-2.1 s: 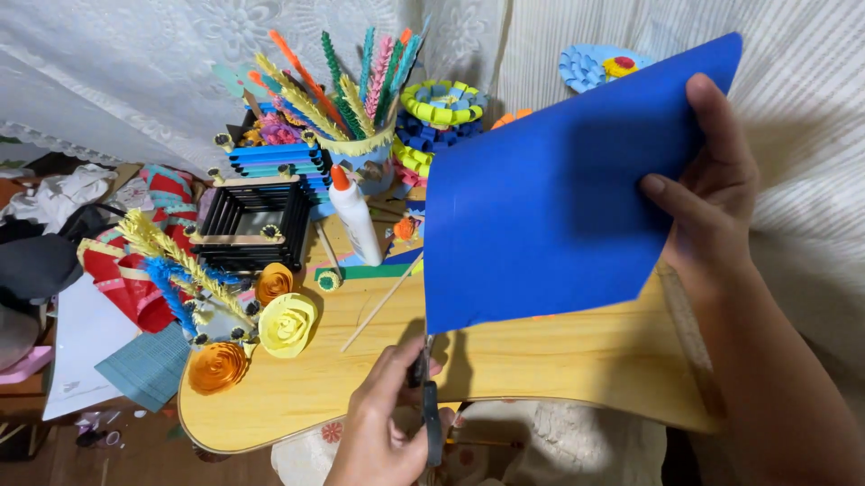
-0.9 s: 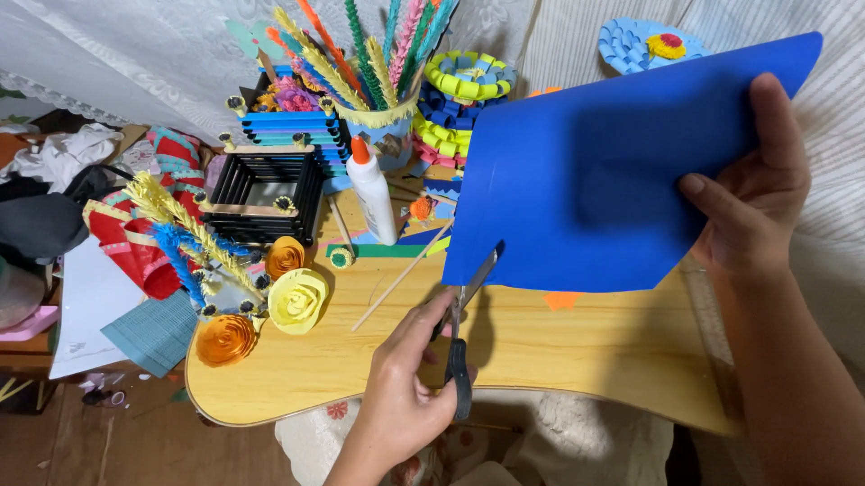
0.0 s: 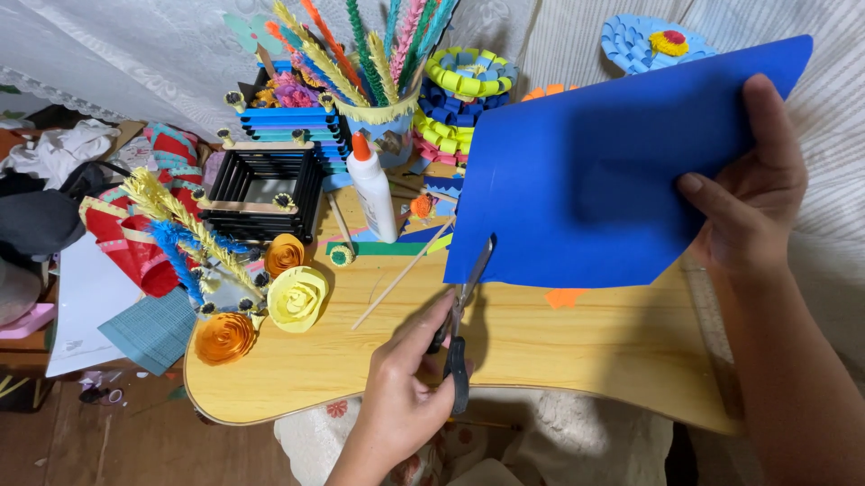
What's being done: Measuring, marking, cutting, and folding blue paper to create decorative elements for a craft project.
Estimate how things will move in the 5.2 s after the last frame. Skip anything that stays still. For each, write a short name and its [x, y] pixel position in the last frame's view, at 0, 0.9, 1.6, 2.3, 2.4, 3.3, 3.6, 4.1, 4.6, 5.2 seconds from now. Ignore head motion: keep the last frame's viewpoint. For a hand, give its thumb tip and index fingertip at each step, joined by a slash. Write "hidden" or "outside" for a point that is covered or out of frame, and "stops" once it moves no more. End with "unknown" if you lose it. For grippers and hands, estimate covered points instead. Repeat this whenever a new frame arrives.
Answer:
blue paper sheet: [601, 182] [601, 187] [584, 198] [581, 199] [581, 199] [636, 141] [527, 115] [569, 116] [558, 127] [554, 152]
black-handled scissors: [458, 321] [458, 329] [456, 332] [456, 328] [457, 328] [427, 347] [420, 305] [434, 310] stops
left hand: [462, 364]/[453, 290] [460, 373]/[453, 304] [468, 371]/[465, 314] [467, 368]/[459, 314] [467, 367]/[461, 316] [426, 361]/[423, 309] [422, 350]/[412, 288] [440, 345]/[429, 287] [451, 341]/[445, 304] [451, 346]/[449, 318]
right hand: [686, 182]/[761, 86] [681, 183]/[752, 88] [664, 203]/[716, 104] [663, 201]/[714, 104] [662, 201]/[713, 105] [794, 160]/[774, 81] [607, 137]/[616, 76] [638, 158]/[665, 92] [630, 167]/[664, 95] [637, 167]/[672, 94]

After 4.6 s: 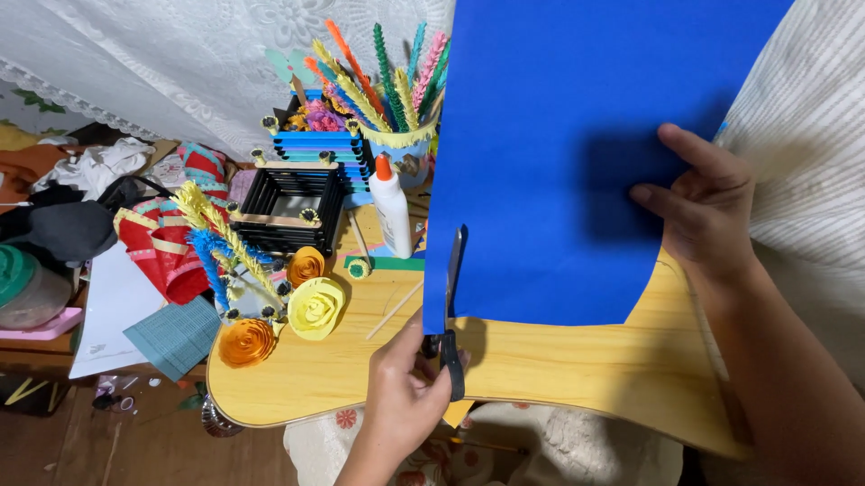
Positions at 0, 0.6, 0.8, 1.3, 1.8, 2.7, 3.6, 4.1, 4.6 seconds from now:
blue paper sheet: [568, 155] [564, 178] [563, 178] [567, 212] [575, 206] [612, 128] [583, 141] [584, 146] [577, 149]
black-handled scissors: [449, 321] [451, 323] [451, 323] [465, 323] [468, 323] [477, 316] [466, 305] [465, 303] [461, 300]
left hand: [463, 353]/[458, 317] [463, 358]/[461, 331] [463, 360]/[457, 346] [469, 358]/[457, 299] [469, 357]/[465, 311] [464, 360]/[464, 299] [475, 343]/[459, 287] [476, 339]/[473, 301] [468, 338]/[472, 316]
right hand: [635, 194]/[666, 129] [642, 194]/[674, 128] [643, 194]/[672, 128] [650, 209]/[674, 128] [654, 207]/[679, 125] [690, 191]/[716, 139] [621, 220]/[636, 171] [624, 224]/[641, 176] [620, 226]/[638, 178]

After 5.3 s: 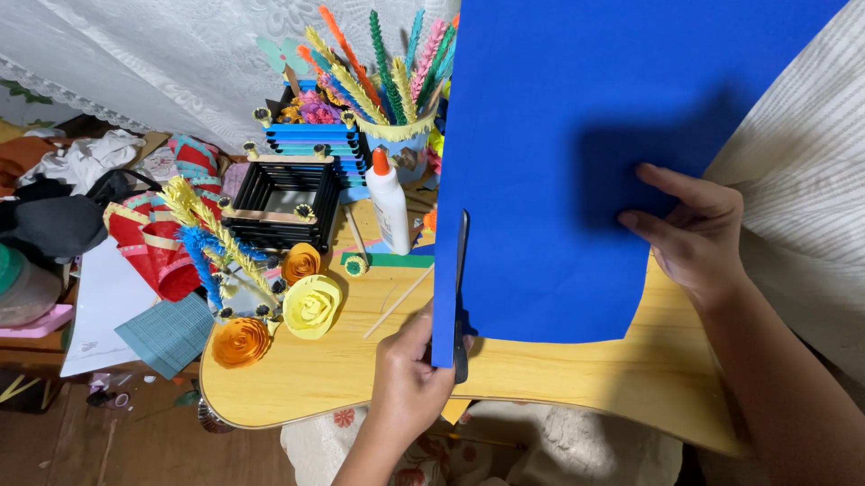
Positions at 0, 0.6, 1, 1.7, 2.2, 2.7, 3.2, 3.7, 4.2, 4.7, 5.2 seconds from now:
blue paper sheet: [581, 149] [576, 144] [576, 143] [573, 152] [568, 157] [564, 155] [558, 163] [567, 191] [563, 197] [573, 206] [540, 220]
black-handled scissors: [461, 300] [465, 298] [466, 294] [467, 291] [463, 290] [460, 285] [459, 284] [460, 289] [466, 278] stops
left hand: [465, 340]/[467, 315] [474, 327]/[446, 254] [478, 331]/[460, 262] [474, 333]/[473, 296] [475, 335]/[472, 322] [477, 326]/[472, 301] [475, 326]/[472, 309] [458, 335]/[462, 282] [479, 318]/[466, 261] [468, 316]/[469, 265] [472, 310]/[454, 250]
right hand: [623, 224]/[644, 172] [624, 230]/[642, 175] [625, 233]/[641, 177] [623, 231]/[641, 177] [620, 234]/[636, 182] [614, 239]/[623, 189] [612, 239]/[621, 189] [636, 223]/[652, 188] [621, 224]/[634, 185] [692, 81]/outside [554, 80]/[564, 84]

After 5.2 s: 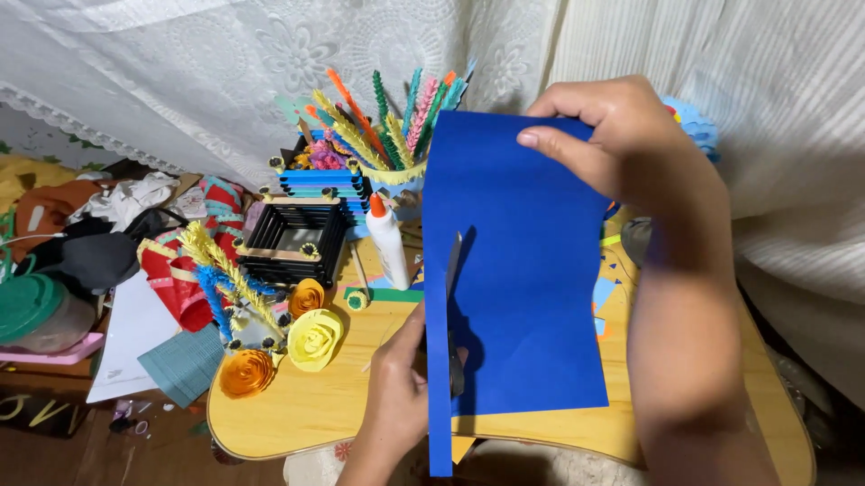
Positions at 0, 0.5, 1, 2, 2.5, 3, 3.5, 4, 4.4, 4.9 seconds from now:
blue paper sheet: [520, 263] [523, 257] [544, 263] [544, 269] [537, 278] [537, 277] [535, 278] [533, 285] [530, 285] [543, 291]
left hand: [460, 349]/[444, 291] [464, 350]/[449, 296] [457, 368]/[461, 312] [454, 379]/[467, 327] [469, 358]/[466, 301] [468, 357]/[461, 301] [468, 357]/[463, 308] [469, 350]/[463, 294] [468, 352]/[458, 294] [468, 357]/[460, 303]
right hand: [527, 137]/[537, 140] [540, 127]/[541, 122] [545, 124]/[534, 114] [554, 129]/[555, 132] [542, 149]/[542, 154] [544, 150]/[544, 155] [542, 151]/[544, 158] [531, 169]/[531, 174] [532, 168]/[530, 175] [546, 179]/[544, 184]

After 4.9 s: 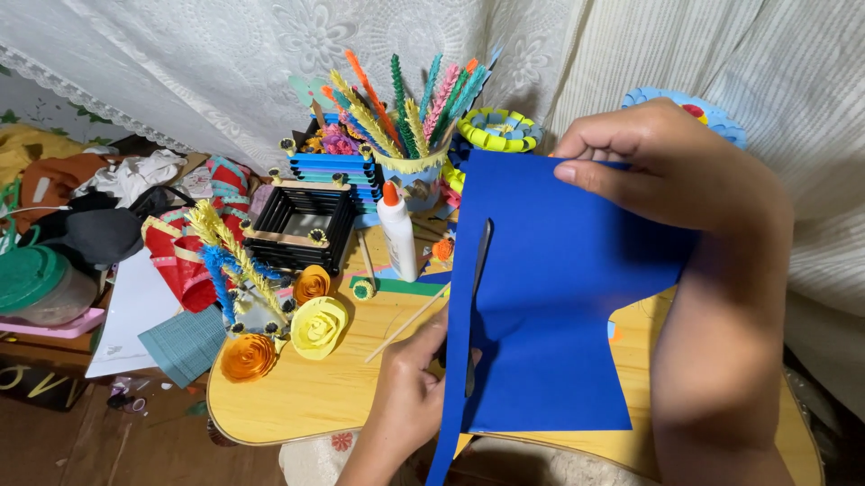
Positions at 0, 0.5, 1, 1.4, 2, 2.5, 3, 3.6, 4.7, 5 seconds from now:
blue paper sheet: [557, 290] [565, 303] [566, 308] [564, 309] [564, 311] [565, 318] [562, 320] stops
black-handled scissors: [474, 308] [491, 316] stops
left hand: [475, 353]/[469, 298] [474, 367]/[477, 301] [481, 354]/[473, 287] [482, 355]/[476, 291] [485, 357]/[482, 302] [481, 362]/[484, 296] [487, 358]/[480, 291] [490, 357]/[489, 300] stops
right hand: [567, 175]/[565, 181] [555, 206]/[518, 196] [538, 215]/[499, 200] [536, 215]/[498, 197] [538, 216]/[499, 199] [539, 225]/[503, 211] [529, 235]/[495, 221] [521, 235]/[499, 227] [514, 250]/[481, 234] [516, 250]/[482, 236]

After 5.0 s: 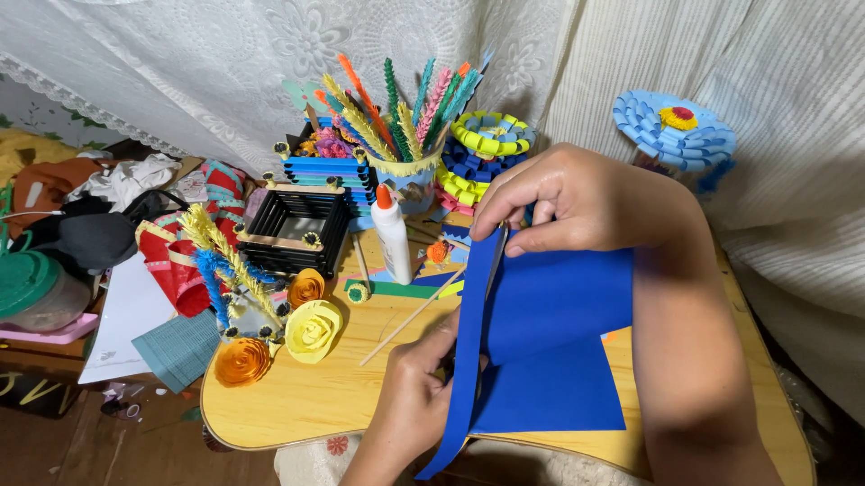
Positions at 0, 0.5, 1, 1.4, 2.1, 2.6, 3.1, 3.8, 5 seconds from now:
blue paper sheet: [554, 327] [551, 327] [542, 314] [544, 321] [535, 338] [571, 340] [689, 345] [648, 414] [648, 414]
black-handled scissors: [484, 313] [473, 314] [378, 359] [381, 370] [392, 413] stops
narrow blue paper strip: [468, 344] [455, 349] [428, 336] [434, 325] [434, 346] [495, 327] [601, 325] [496, 284] [505, 239]
left hand: [482, 355]/[482, 301] [462, 367]/[466, 307] [361, 401]/[352, 385] [355, 403]/[346, 400] [388, 400]/[377, 382] [512, 308]/[510, 313] [623, 304]/[619, 326] [507, 269]/[485, 277] [506, 276]/[504, 288]
right hand: [508, 252]/[475, 238] [510, 247]/[474, 231] [504, 225]/[476, 212] [521, 221]/[495, 202] [562, 248]/[525, 238] [591, 248]/[557, 232] [677, 186]/[645, 172] [541, 266]/[534, 223] [517, 249]/[511, 235]

